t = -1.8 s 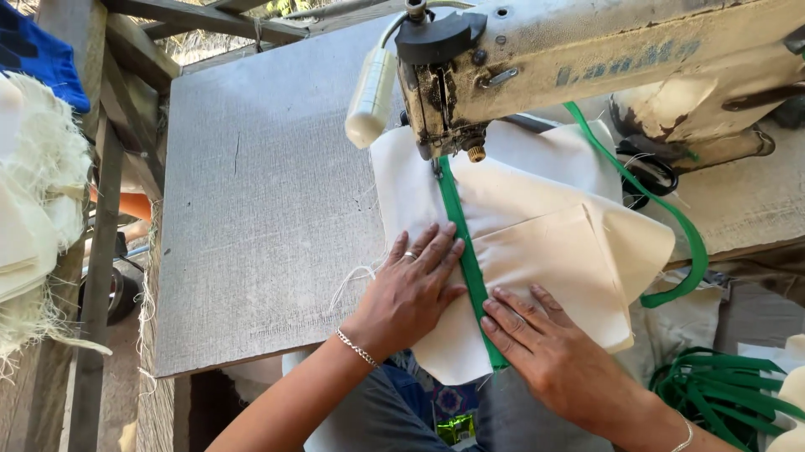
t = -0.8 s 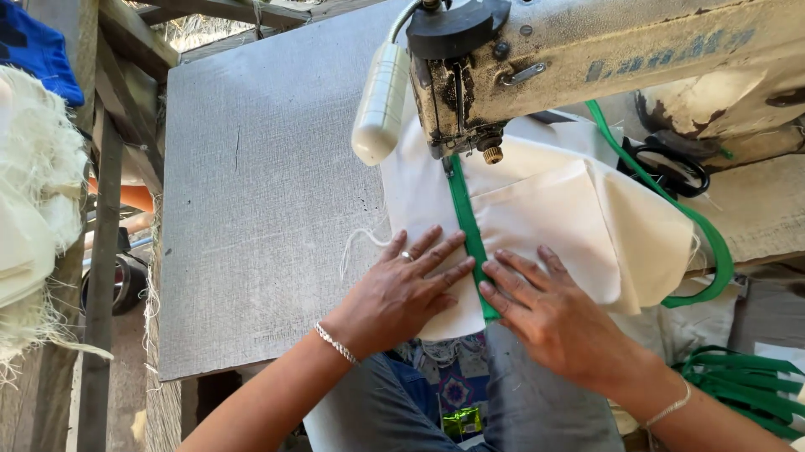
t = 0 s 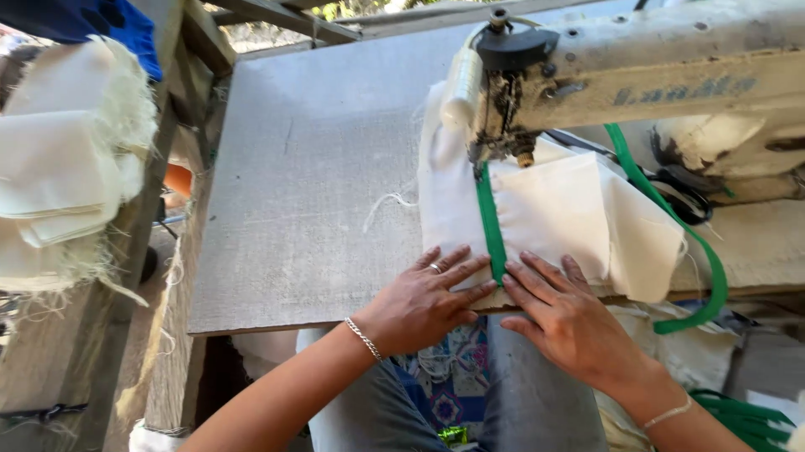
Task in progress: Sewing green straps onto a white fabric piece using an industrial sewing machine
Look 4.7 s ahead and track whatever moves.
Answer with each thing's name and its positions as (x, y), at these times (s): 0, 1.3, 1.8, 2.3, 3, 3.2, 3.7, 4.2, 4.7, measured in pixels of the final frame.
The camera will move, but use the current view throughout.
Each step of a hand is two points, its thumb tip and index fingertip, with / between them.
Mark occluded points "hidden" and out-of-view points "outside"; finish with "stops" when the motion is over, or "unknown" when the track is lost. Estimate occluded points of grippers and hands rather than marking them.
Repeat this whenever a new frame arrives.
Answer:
white fabric panel with pocket: (541, 207) (559, 130) (343, 109) (410, 281) (510, 257) (501, 254) (497, 251) (498, 256) (510, 308)
long green strap: (491, 223) (670, 199) (370, 143) (441, 370) (579, 311) (560, 303) (559, 307) (556, 315) (583, 346)
black-handled scissors: (654, 186) (654, 186) (654, 186) (654, 186) (654, 186) (654, 186) (715, 205) (754, 216) (754, 216)
left hand: (476, 318)/(497, 283) (463, 139)/(471, 121) (351, 146)/(343, 149) (489, 331)/(475, 299) (488, 265)/(466, 210) (468, 250)/(449, 201) (465, 250)/(445, 199) (395, 286)/(376, 257) (396, 277)/(373, 266)
right hand: (505, 325)/(501, 279) (484, 206)/(486, 163) (561, 335)/(567, 297) (477, 271)/(470, 244) (533, 263)/(515, 201) (564, 217)/(557, 198) (759, 253)/(754, 229) (586, 347)/(592, 307) (625, 328)/(618, 310)

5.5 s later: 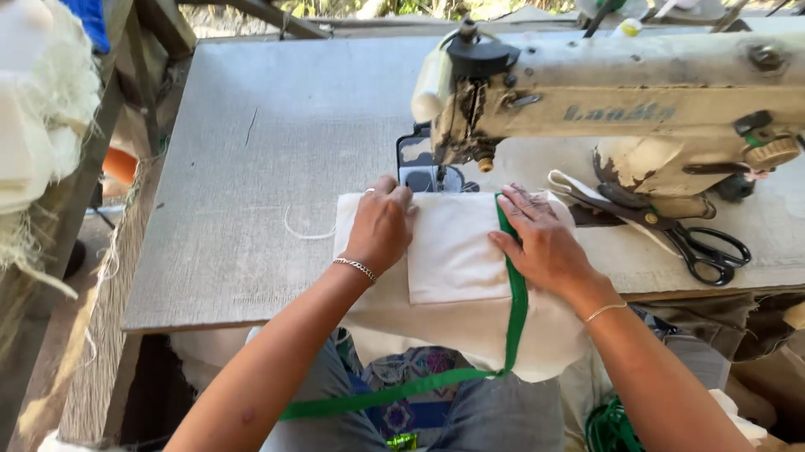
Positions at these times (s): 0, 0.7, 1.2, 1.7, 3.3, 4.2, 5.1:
white fabric panel with pocket: (459, 279) (468, 282) (471, 278) (472, 273) (482, 274) stops
long green strap: (516, 326) (521, 325) (523, 327) (533, 318) (510, 362) (551, 411) (542, 447)
left hand: (413, 210)/(408, 202) (418, 209)/(425, 210) (463, 278)/(432, 216) (455, 265)/(430, 204) (469, 427)/(463, 400) outside outside/(350, 425)
right hand: (493, 234)/(499, 198) (505, 235)/(496, 202) (482, 264)/(501, 204) (498, 242)/(510, 192) (558, 260)/(565, 235) outside outside/(410, 438)

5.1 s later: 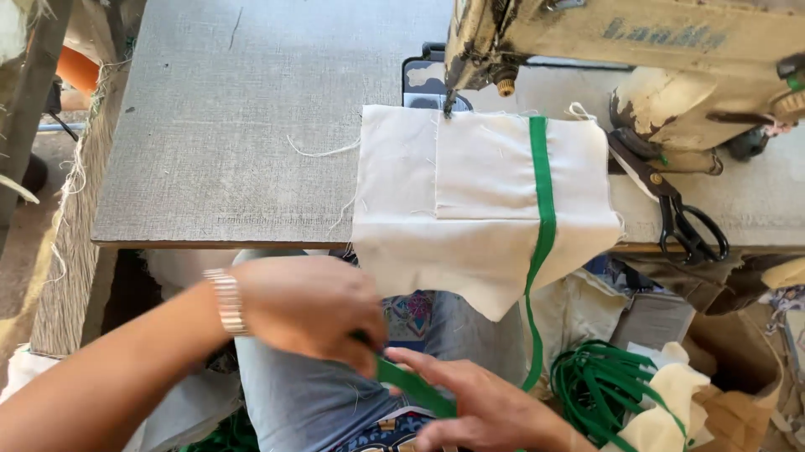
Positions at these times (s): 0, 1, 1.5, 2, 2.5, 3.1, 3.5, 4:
long green strap: (531, 370) (449, 262) (447, 252) (439, 260) stops
left hand: (369, 371)/(339, 343) (450, 165)/(443, 139) (452, 163)/(441, 123) (448, 158)/(442, 120) (449, 157)/(443, 119) (451, 156)/(444, 119) (452, 153)/(444, 114) (445, 173)/(451, 143)
right hand: (418, 432)/(397, 360) (447, 278)/(429, 289) (447, 259)/(429, 273) (479, 167)/(490, 129) (467, 188)/(477, 137) (468, 189)/(477, 135) (467, 185)/(478, 132) (454, 284)/(444, 254)

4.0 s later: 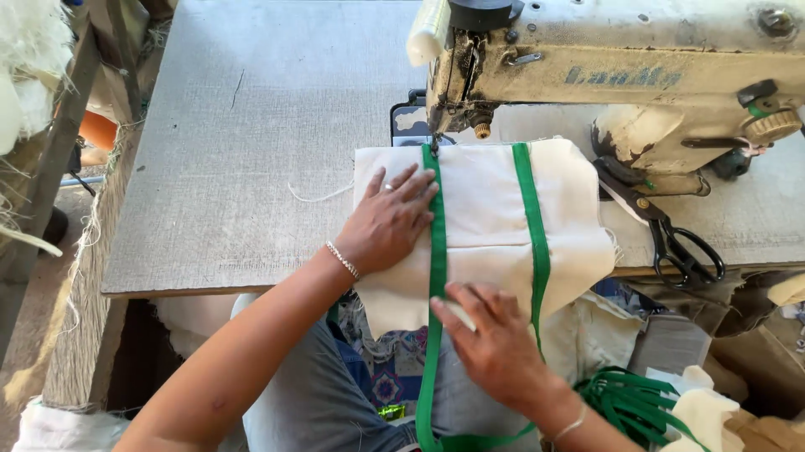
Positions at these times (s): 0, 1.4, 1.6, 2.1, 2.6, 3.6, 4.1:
white fabric panel with pocket: (481, 235) (477, 228) (476, 223) (467, 209) (463, 180) (476, 189) (471, 190)
long green strap: (436, 295) (441, 287) (438, 277) (433, 254) (434, 225) (435, 256) (432, 250)
left hand: (433, 211)/(438, 182) (433, 275)/(435, 277) (425, 254)/(436, 233) (412, 237)/(433, 217) (408, 174)/(429, 154) (423, 292)/(438, 263) (433, 289)/(440, 275)
right hand: (449, 320)/(436, 291) (457, 307)/(435, 265) (457, 299)/(433, 262) (450, 276)/(429, 238) (447, 202)/(424, 178) (442, 349)/(456, 367) (450, 280)/(446, 275)

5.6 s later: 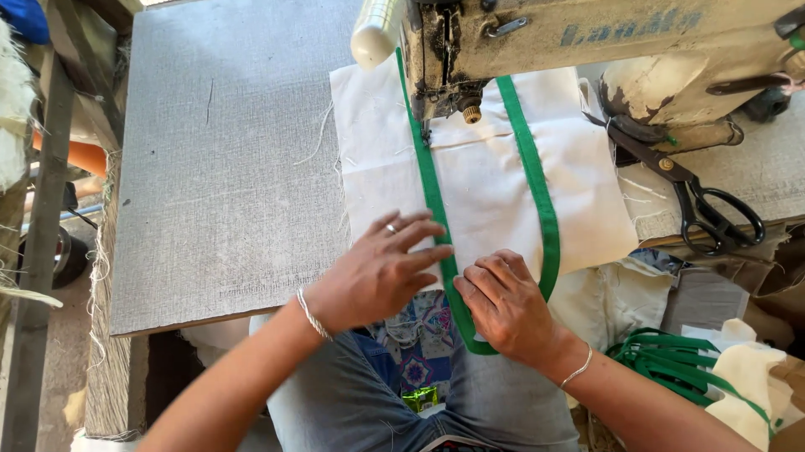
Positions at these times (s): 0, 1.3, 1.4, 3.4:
white fabric panel with pocket: (481, 173) (433, 117) (437, 119) (384, 221)
long green strap: (440, 232) (421, 173) (423, 171) (429, 180)
left hand: (436, 281)/(451, 263) (399, 100)/(411, 86) (418, 98)/(426, 82) (380, 148)/(365, 141)
right hand: (462, 287)/(455, 283) (442, 205)/(424, 188) (449, 200)/(426, 184) (750, 90)/(732, 89)

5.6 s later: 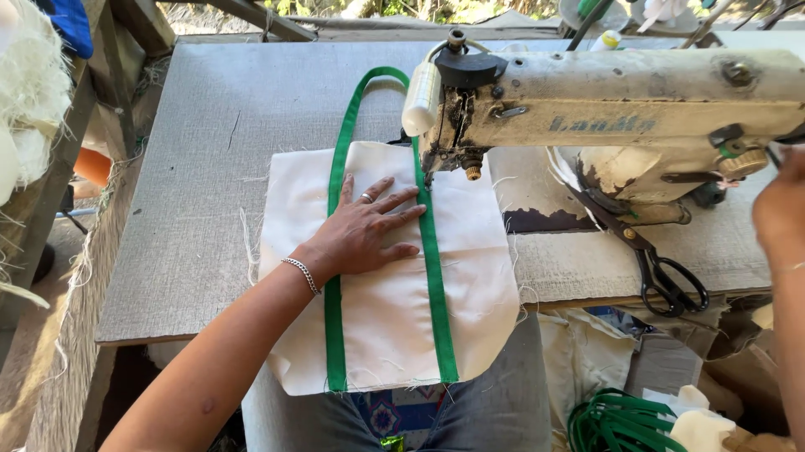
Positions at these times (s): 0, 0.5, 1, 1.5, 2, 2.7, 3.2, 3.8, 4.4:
white fabric panel with pocket: (387, 270) (389, 269) (378, 256) (372, 248) (371, 216) (402, 219) (390, 168) (374, 144) (364, 104)
long green strap: (429, 239) (437, 256) (427, 232) (421, 211) (419, 181) (431, 206) (427, 177) (415, 119) (409, 88)
left hand: (420, 249)/(425, 207) (453, 280)/(446, 228) (425, 315)/(442, 274) (415, 315)/(436, 286) (412, 285)/(437, 252) (421, 324)/(443, 304) (416, 266)/(435, 245) (406, 252)/(429, 226) (403, 198)/(421, 178)
right hand: (802, 150)/(786, 149) (463, 360)/(448, 331) (449, 381)/(440, 336) (447, 302)/(432, 265) (444, 263)/(434, 229) (457, 349)/(447, 293) (442, 290)/(432, 237) (435, 271)/(433, 230) (650, 285)/(658, 265)

